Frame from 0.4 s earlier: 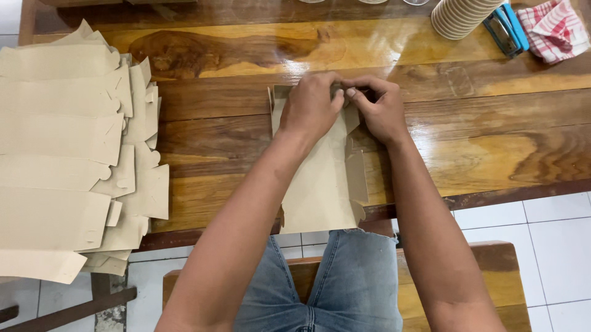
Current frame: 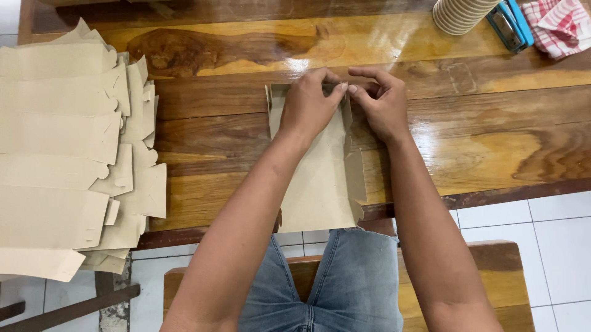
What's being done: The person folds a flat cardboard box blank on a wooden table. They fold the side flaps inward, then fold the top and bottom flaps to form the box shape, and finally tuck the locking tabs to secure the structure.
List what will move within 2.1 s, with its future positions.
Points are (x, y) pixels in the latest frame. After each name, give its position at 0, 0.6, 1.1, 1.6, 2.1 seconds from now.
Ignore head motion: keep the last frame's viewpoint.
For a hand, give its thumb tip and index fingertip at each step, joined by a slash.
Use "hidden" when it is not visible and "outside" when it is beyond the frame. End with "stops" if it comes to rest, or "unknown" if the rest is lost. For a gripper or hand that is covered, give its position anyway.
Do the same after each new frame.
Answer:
left hand: (344, 87)/(341, 80) (344, 87)/(350, 78) (342, 93)/(347, 82) (344, 100)/(347, 84) (340, 96)/(346, 84)

